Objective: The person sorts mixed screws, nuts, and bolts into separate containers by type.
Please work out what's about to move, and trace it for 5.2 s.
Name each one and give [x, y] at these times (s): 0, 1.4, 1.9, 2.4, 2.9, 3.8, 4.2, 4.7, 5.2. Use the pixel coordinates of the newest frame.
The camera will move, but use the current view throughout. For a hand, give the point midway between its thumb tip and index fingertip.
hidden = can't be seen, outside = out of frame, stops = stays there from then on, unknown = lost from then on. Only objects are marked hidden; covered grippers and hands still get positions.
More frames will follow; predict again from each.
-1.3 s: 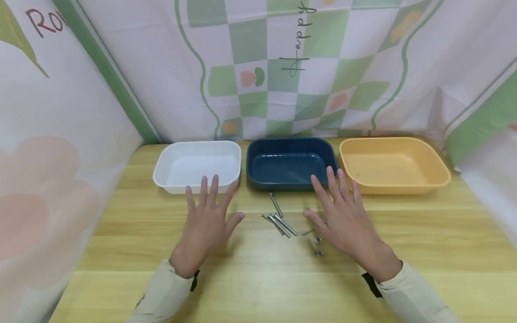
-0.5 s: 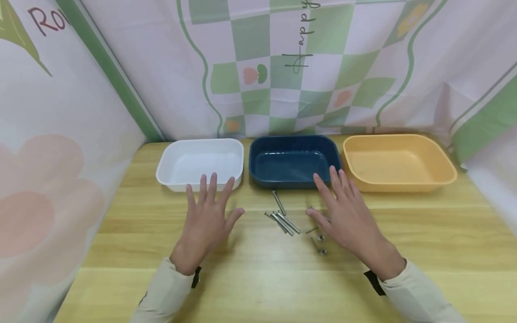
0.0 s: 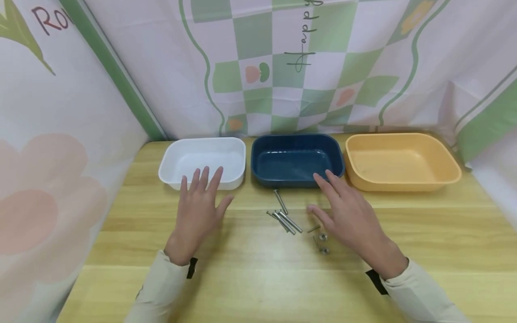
left hand: [237, 183] [199, 169] [187, 168] [178, 168] [175, 167] stops
right hand: [323, 192] [319, 195] [322, 196] [325, 198] [328, 200] [333, 202] [338, 205] [335, 209] [335, 211]

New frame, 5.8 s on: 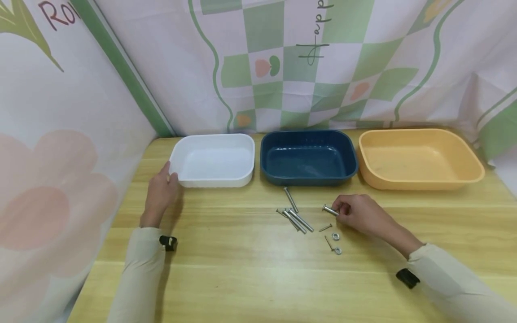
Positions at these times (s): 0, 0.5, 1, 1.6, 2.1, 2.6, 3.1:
silver metal bolt: [330, 211] [321, 209] [311, 205] [289, 199] [266, 184] [251, 169] [241, 166]
right hand: [347, 214] [337, 213] [327, 208] [306, 202] [284, 188] [269, 172] [259, 168]

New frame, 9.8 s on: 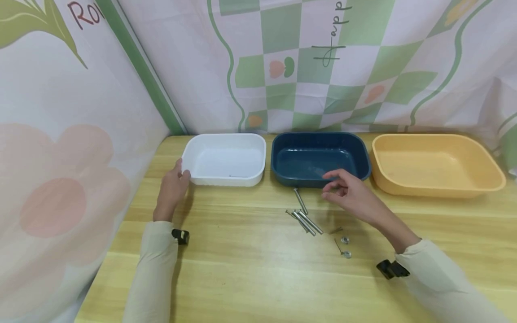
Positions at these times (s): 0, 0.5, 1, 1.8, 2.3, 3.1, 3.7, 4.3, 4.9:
silver metal bolt: [301, 201] [301, 201] [301, 201] [301, 201] [299, 198] [298, 198] [291, 197] [278, 188] [268, 177]
right hand: [333, 186] [335, 195] [328, 198] [315, 200] [313, 201] [313, 205] [306, 203] [295, 193] [285, 183]

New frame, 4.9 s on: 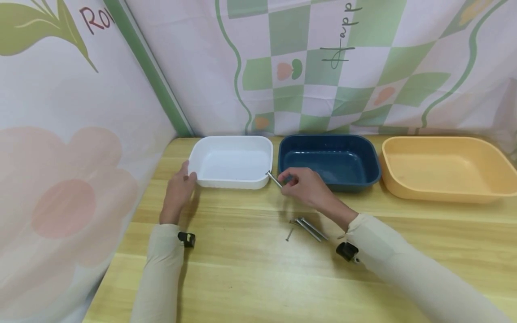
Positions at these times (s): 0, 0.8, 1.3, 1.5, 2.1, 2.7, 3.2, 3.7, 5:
silver metal bolt: [275, 180] [258, 167] [251, 167] [249, 168] [247, 170] [250, 159] stops
right hand: [292, 186] [274, 173] [267, 172] [265, 173] [267, 170] [278, 167] [284, 171] [291, 180] [339, 200]

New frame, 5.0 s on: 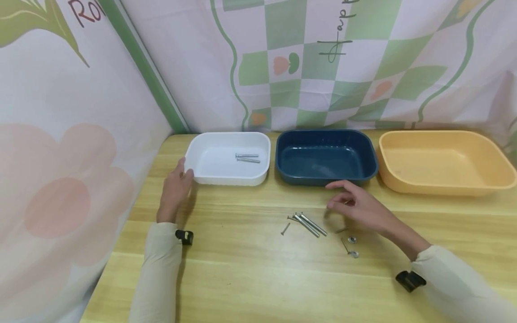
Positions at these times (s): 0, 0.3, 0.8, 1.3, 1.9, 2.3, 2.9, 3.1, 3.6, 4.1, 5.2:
silver metal bolt: [314, 224] [314, 224] [314, 224] [314, 224] [312, 222] [312, 220] [311, 219] [310, 215] [303, 206] [293, 199] [273, 175]
right hand: [337, 195] [341, 198] [336, 211] [327, 220] [326, 225] [328, 226] [330, 224] [330, 220] [323, 212] [313, 204] [292, 181]

